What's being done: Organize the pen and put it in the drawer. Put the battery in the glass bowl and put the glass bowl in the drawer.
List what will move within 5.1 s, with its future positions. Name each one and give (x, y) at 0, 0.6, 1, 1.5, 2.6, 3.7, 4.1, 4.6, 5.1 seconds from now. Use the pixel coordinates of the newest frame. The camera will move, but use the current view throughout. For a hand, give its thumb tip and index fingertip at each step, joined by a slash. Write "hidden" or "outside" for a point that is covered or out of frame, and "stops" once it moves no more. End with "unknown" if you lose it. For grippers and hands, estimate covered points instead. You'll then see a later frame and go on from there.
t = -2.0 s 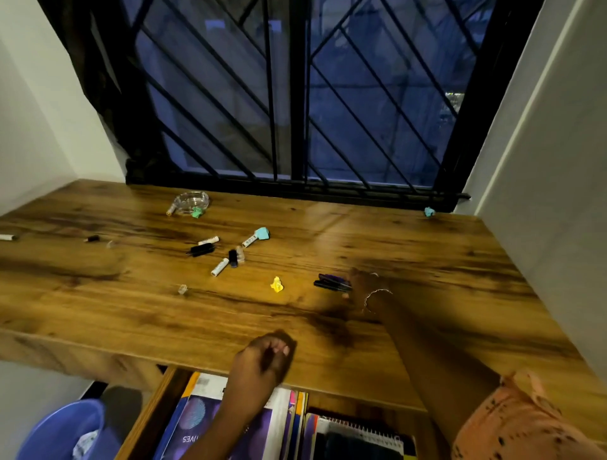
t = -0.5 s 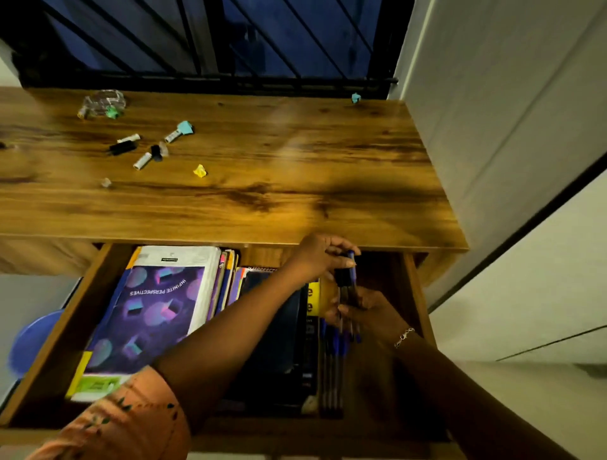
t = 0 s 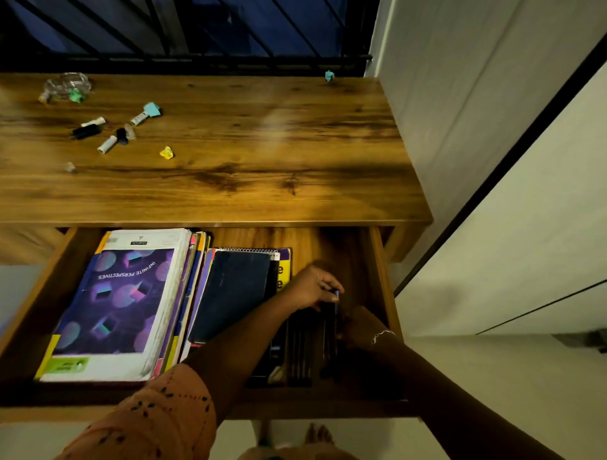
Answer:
bunch of pens: (330, 327) (327, 341) (327, 338) (316, 339) (286, 341) hidden hidden hidden hidden
wooden drawer with books: (209, 321) (209, 321) (209, 321) (209, 321) (222, 322) (238, 249) (226, 244) (180, 236) hidden
left hand: (333, 300)/(338, 291) (323, 301)/(332, 291) (310, 304)/(328, 288) (301, 316)/(320, 296) (182, 332)/(183, 292) (206, 239)/(203, 218) (213, 246)/(205, 219) (155, 206)/(167, 214) (29, 185)/(50, 190)
right hand: (339, 329)/(337, 321) (338, 336)/(335, 331) (339, 335)/(341, 319) (336, 330)/(342, 322) (174, 372)/(208, 334) (210, 234)/(226, 215) (210, 226)/(221, 212) (160, 202)/(181, 200) (40, 173)/(91, 171)

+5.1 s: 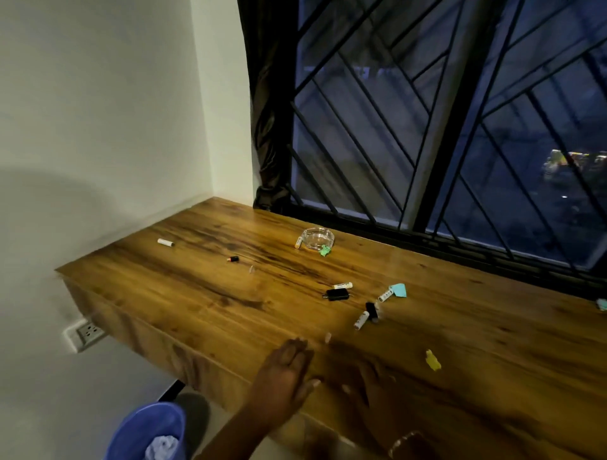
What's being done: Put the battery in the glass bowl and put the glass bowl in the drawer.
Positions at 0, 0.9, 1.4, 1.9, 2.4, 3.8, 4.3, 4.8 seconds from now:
white battery: (361, 320) (346, 269) (339, 245) (319, 240) (318, 233) (318, 233) hidden hidden
white battery: (386, 295) (386, 295) (384, 294) (382, 294) (381, 293) (316, 234) hidden hidden
white battery: (343, 285) (343, 285) (343, 285) (343, 285) (343, 285) (336, 275) (315, 234) hidden
left hand: (319, 371)/(314, 365) (291, 290)/(287, 283) (292, 288)/(293, 281) (291, 285)/(291, 284) (295, 279)/(294, 280) (293, 286)/(295, 280) stops
right hand: (346, 373)/(351, 353) (359, 310)/(360, 303) (340, 241)/(338, 241) (333, 237)/(329, 237) (392, 304)/(380, 299) (338, 274)/(331, 274) (319, 237)/(317, 237) (297, 244)/(294, 242)

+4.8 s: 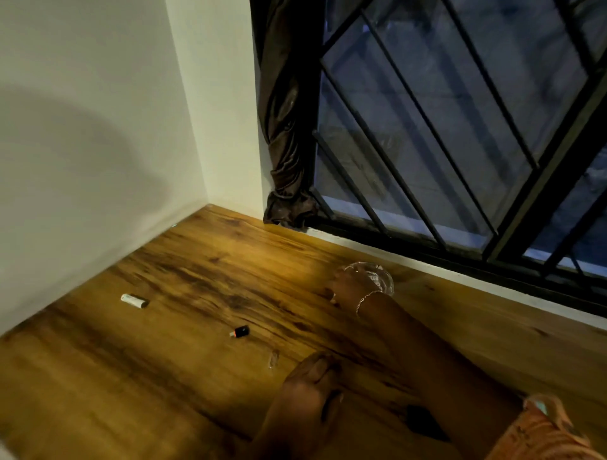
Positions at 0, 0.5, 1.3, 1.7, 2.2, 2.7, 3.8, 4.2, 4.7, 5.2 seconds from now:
glass bowl: (371, 280) (371, 280) (371, 280) (371, 280) (371, 280) (366, 282) (314, 298) (237, 384) (176, 435) (178, 436)
white battery: (335, 297) (353, 274) (345, 280) (345, 280) hidden hidden hidden hidden hidden hidden
white battery: (134, 301) (134, 301) (131, 300) (166, 294) (364, 283) hidden hidden hidden hidden hidden
left hand: (343, 398)/(346, 372) (344, 399)/(344, 375) (108, 296)/(100, 276) (147, 282)/(157, 279) (331, 265)/(333, 256) (362, 302)/(347, 257) (302, 332)/(313, 271) (226, 433)/(249, 336) outside/(182, 376) outside/(176, 377)
right hand: (335, 293)/(329, 286) (355, 282)/(346, 262) (141, 304)/(131, 289) (164, 297)/(172, 291) (365, 282)/(355, 274) (381, 272)/(373, 263) (303, 326)/(321, 268) (216, 431)/(253, 335) outside/(196, 386) outside/(201, 384)

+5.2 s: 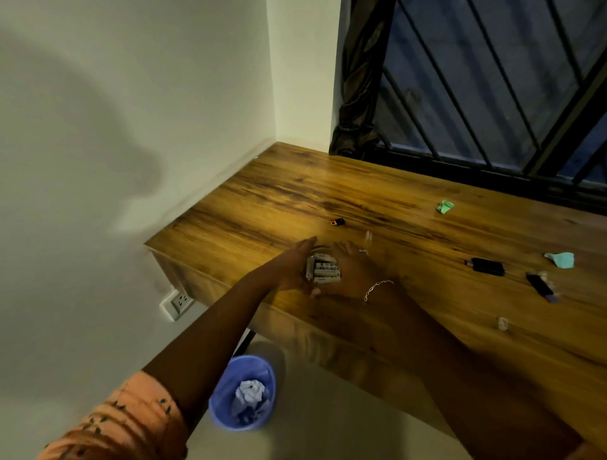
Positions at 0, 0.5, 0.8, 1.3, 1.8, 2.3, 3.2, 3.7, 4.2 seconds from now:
plain wooden drawer: (303, 340) (303, 340) (308, 345) (311, 350) (287, 373) (270, 396) (254, 417) (258, 397) (258, 397)
glass bowl: (323, 267) (324, 269) (324, 269) (324, 269) (324, 269) (324, 269) (324, 269) (316, 269) (308, 268)
left hand: (310, 293)/(313, 237) (229, 303)/(236, 314) (244, 310)/(269, 325) (237, 323)/(270, 337) (263, 357)/(266, 355) (252, 387)/(237, 415) (224, 433)/(240, 418) (293, 269)/(299, 268) (276, 247)/(302, 262)
right hand: (317, 286)/(330, 242) (297, 335)/(291, 334) (326, 376)/(330, 371) (338, 396)/(346, 387) (298, 368)/(293, 357) (281, 389)/(274, 421) (254, 423)/(255, 421) (304, 290)/(327, 242) (297, 290)/(320, 240)

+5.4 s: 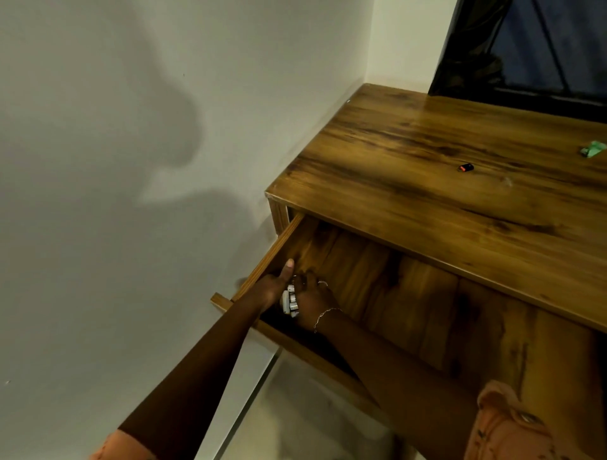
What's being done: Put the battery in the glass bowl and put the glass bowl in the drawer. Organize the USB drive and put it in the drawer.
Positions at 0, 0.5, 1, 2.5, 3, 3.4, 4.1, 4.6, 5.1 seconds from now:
plain wooden drawer: (417, 327) (417, 327) (438, 365) (446, 290) (515, 310) hidden hidden hidden hidden
wide black USB drive: outside outside outside outside outside outside outside outside (600, 174)
clear plastic USB cap: (507, 181) (507, 181) (507, 181) (507, 181) (507, 181) (507, 181) (525, 176) (541, 172) (574, 184)
left hand: (293, 258)/(293, 271) (374, 308)/(360, 292) (418, 375)/(401, 343) (428, 298)/(434, 258) (593, 282)/(536, 223) outside/(573, 205) (508, 173)/(494, 179) (533, 175)/(546, 168) (561, 186)/(571, 178)
right hand: (284, 298)/(296, 285) (345, 331)/(346, 300) (374, 406)/(394, 344) (444, 305)/(448, 266) (551, 279)/(544, 249) outside outside outside/(604, 170) (600, 176)/outside

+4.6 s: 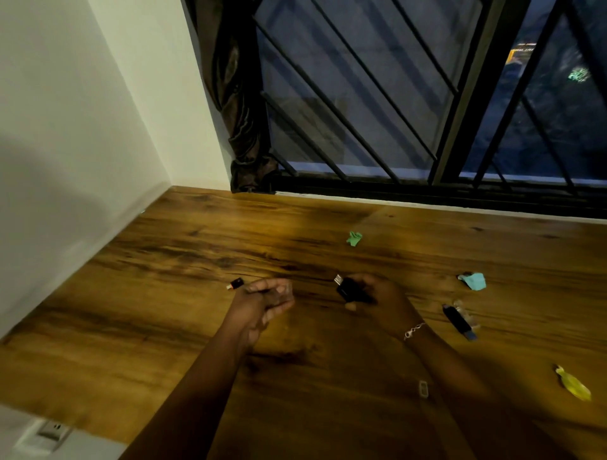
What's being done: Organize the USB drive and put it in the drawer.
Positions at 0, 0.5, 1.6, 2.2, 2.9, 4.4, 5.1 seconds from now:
wide black USB drive: (353, 289) (330, 286) (336, 295) (335, 299) (341, 295) (340, 326) (338, 323)
clear plastic USB cap: (284, 290) (308, 303) (316, 306) (316, 307) (319, 299) (319, 331) hidden
clear plastic USB cap: (458, 304) (458, 304) (458, 304) (458, 304) (458, 304) (459, 303) (375, 310)
left hand: (282, 292)/(289, 285) (301, 304)/(305, 296) (311, 307)/(313, 300) (310, 307)/(313, 299) (322, 299)/(324, 285) (335, 338)/(336, 315) (332, 326)/(334, 315)
right hand: (347, 304)/(344, 274) (329, 290)/(337, 281) (330, 301)/(332, 287) (330, 303)/(335, 292) (333, 298)/(337, 287) (465, 307)/(451, 293) (374, 314)/(372, 306)

